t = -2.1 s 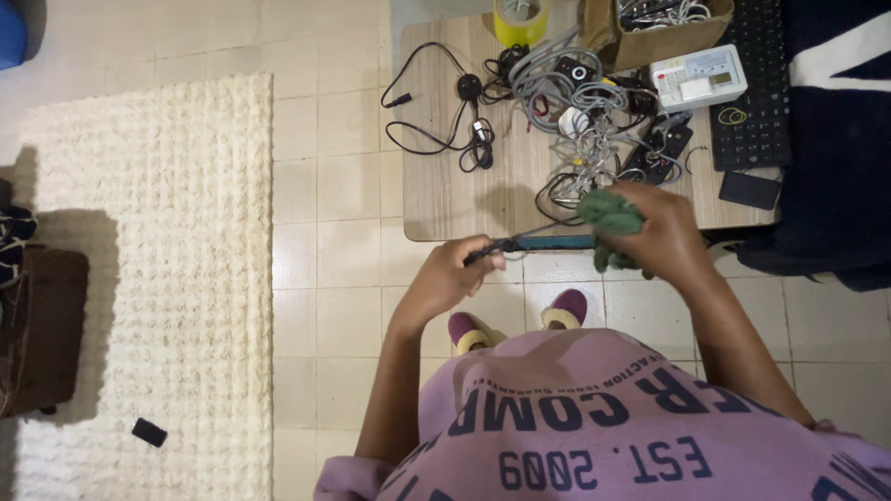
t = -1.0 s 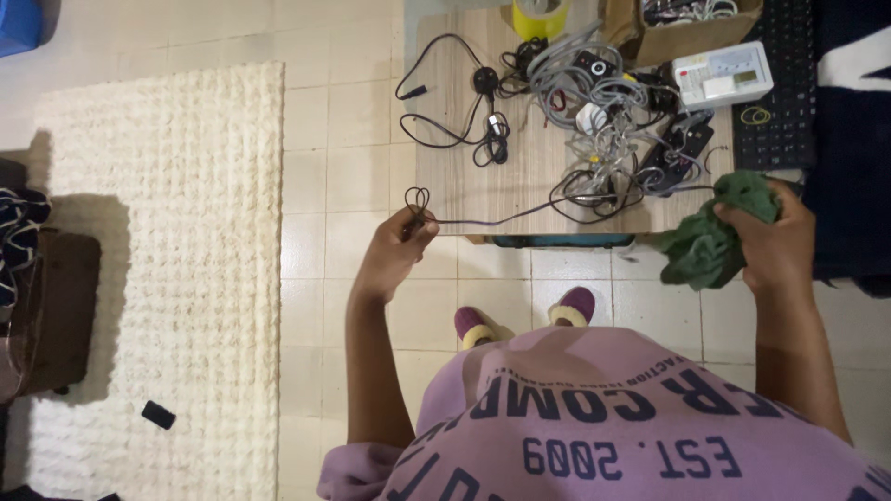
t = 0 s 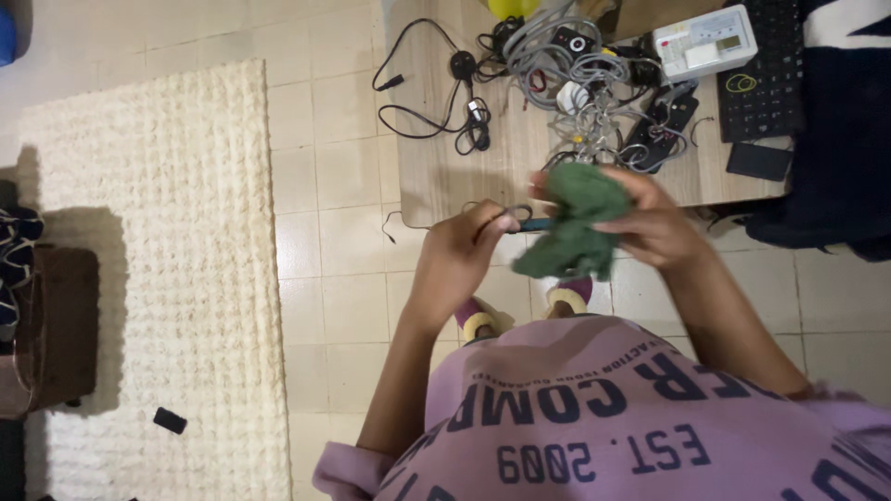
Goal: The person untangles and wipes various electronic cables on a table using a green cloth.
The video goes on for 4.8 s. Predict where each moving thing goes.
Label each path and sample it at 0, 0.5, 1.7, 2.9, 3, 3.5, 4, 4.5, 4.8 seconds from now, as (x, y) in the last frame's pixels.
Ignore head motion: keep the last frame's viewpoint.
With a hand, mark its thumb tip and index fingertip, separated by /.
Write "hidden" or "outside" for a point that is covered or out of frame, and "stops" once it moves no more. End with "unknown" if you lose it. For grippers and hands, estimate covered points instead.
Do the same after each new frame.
green cloth: (578, 223) (512, 231) (612, 233) (562, 242) (588, 223) (569, 253) (600, 230) (581, 221) (616, 215)
thin black earphone cable: (510, 216) hidden (493, 177) (527, 238) (512, 237) (542, 290) (550, 263) (530, 243) (504, 240)
left hand: (502, 222)/(510, 218) (484, 229)/(480, 233) (401, 215)/(365, 174) (519, 245)/(518, 280) (480, 248)/(483, 282) (545, 267)/(542, 291) (530, 269)/(525, 283) (506, 248)/(514, 274) (486, 249)/(492, 276)
right hand: (590, 224)/(560, 175) (510, 232)/(511, 216) (601, 240)/(593, 218) (574, 243)/(557, 222) (586, 214)/(576, 199) (578, 257)/(561, 236) (607, 233)/(587, 214) (586, 213)/(576, 197) (613, 205)/(607, 181)

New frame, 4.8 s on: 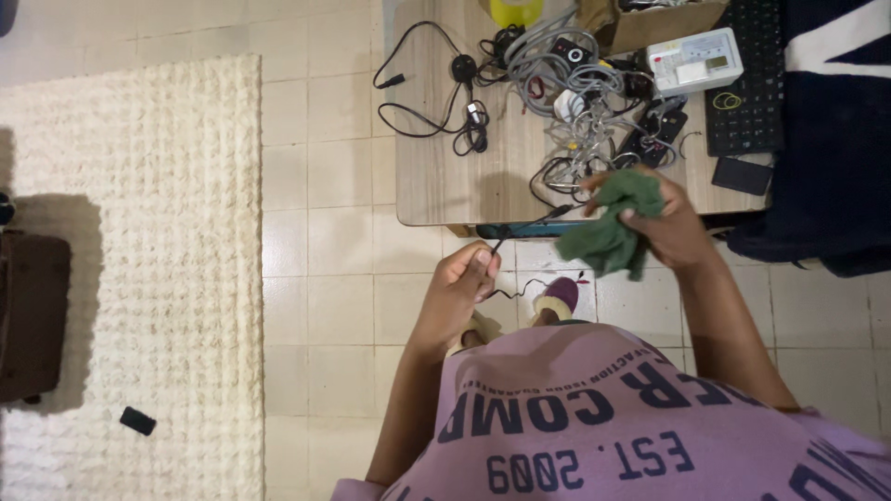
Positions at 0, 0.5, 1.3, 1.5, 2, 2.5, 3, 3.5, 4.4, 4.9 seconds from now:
green cloth: (615, 223) (555, 250) (514, 251) (539, 256) (561, 250) (569, 249) (642, 248) (577, 265) (618, 272) (545, 280)
thin black earphone cable: (504, 242) (527, 256) (451, 231) (443, 238) (503, 249) (494, 248) (444, 243) (537, 258) (478, 244) (516, 291)
left hand: (487, 250)/(491, 278) (522, 259)/(527, 285) (435, 229)/(434, 232) (360, 223)/(365, 207) (485, 243)/(497, 247) (467, 230)/(472, 238) (309, 228)/(325, 249) (517, 268)/(529, 246) (394, 225)/(406, 238) (516, 288)/(522, 288)
right hand: (613, 213)/(609, 189) (552, 247)/(540, 228) (501, 266)/(502, 245) (525, 268)/(516, 247) (549, 272)/(539, 247) (548, 268)/(549, 247) (616, 262)/(615, 248) (563, 283)/(554, 259) (601, 284)/(591, 263) (534, 295)/(522, 272)

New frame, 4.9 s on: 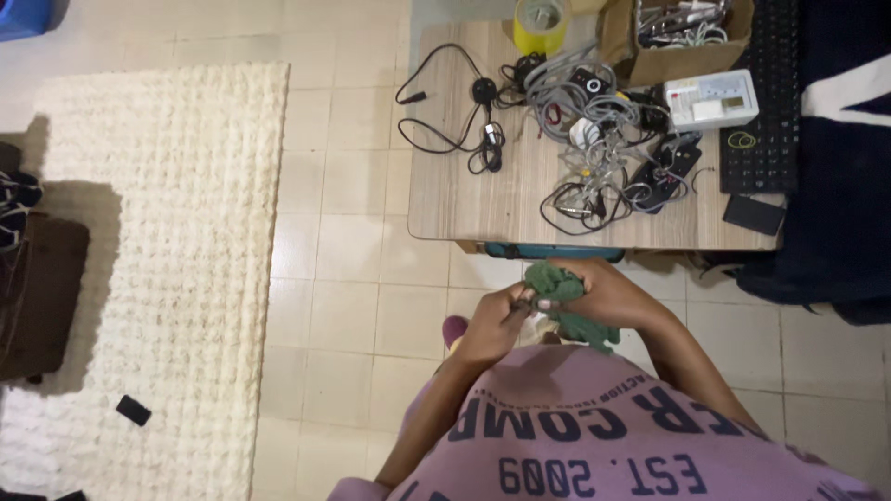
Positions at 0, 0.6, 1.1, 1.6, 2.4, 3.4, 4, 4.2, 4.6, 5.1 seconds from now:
green cloth: (561, 294) (533, 252) (548, 198) (514, 186) stops
thin black earphone cable: (525, 303) (467, 292) (431, 286) (482, 289) (615, 243) (651, 311) (618, 272) (614, 274) (582, 264) (572, 269)
left hand: (525, 301)/(531, 301) (451, 272)/(458, 294) (425, 272)/(435, 295) (460, 257)/(485, 277) (580, 278)/(579, 242) (513, 223)/(527, 235) (537, 236)/(552, 230) (587, 274)/(581, 265) (551, 230)/(583, 227) (543, 226)/(567, 250)
right hand: (544, 308)/(533, 285) (528, 241)/(542, 218) (564, 183)/(564, 183) (526, 252)/(523, 255) (642, 244)/(626, 253) (740, 248)/(725, 221) (627, 274)/(635, 284) (632, 271)/(637, 283) (597, 284)/(597, 292) (573, 289)/(571, 276)

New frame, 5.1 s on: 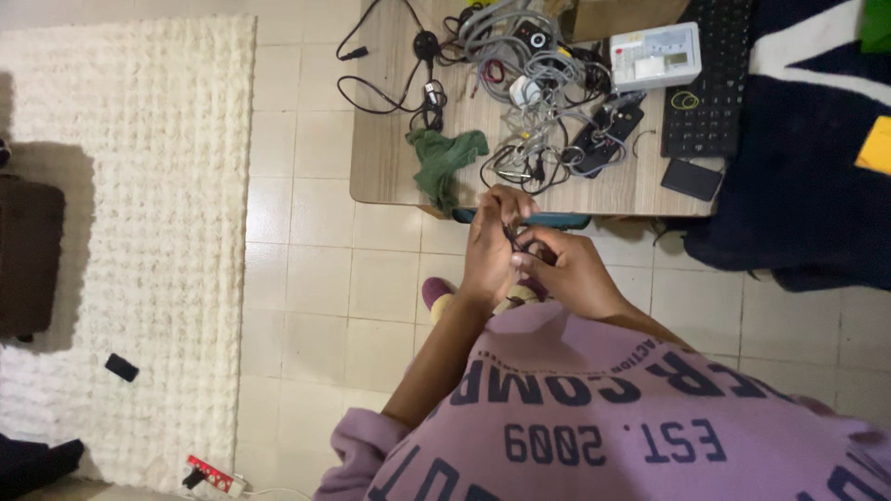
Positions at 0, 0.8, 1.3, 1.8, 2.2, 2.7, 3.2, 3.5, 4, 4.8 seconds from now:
thin black earphone cable: (515, 239) (563, 263) (543, 224) (545, 208) (570, 217) (571, 200) (529, 191) (524, 206) (550, 206) (557, 227)
left hand: (484, 195)/(509, 220) (554, 274)/(541, 276) (528, 192)/(550, 214) (526, 172)/(543, 196) (557, 232)/(566, 201) (562, 202)/(563, 206) (503, 158)/(538, 168) (506, 165)/(523, 187) (524, 178)/(539, 187) (554, 244)/(550, 236)
right hand: (517, 260)/(517, 248) (566, 267)/(571, 256) (550, 237)/(561, 243) (552, 221)/(560, 216) (571, 224)/(576, 214) (567, 194)/(583, 193) (541, 207)/(547, 223) (533, 215)/(540, 202) (553, 220)/(560, 212) (566, 233)/(572, 210)

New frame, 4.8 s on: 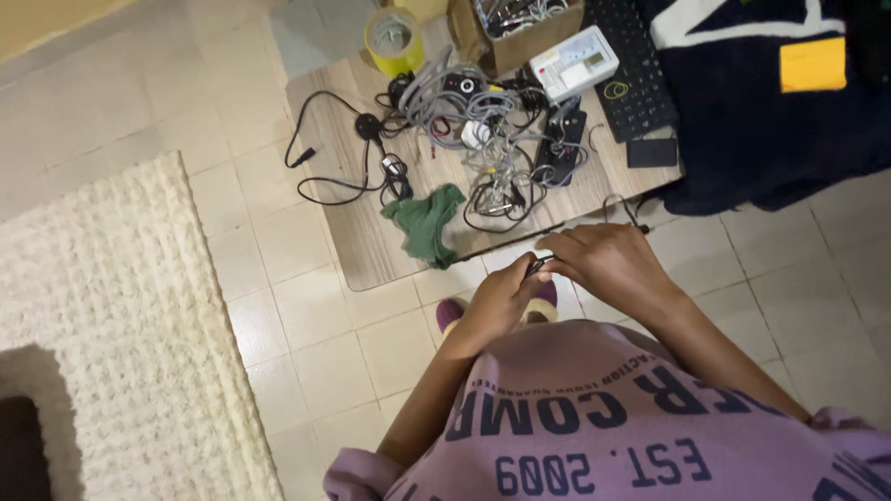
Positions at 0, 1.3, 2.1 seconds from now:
thin black earphone cable: (540, 262) (504, 235) (506, 248)
left hand: (544, 275)/(537, 266) (490, 212)/(509, 225) (476, 217)/(502, 233)
right hand: (551, 269)/(547, 246) (511, 247)/(524, 235) (511, 236)/(522, 223)

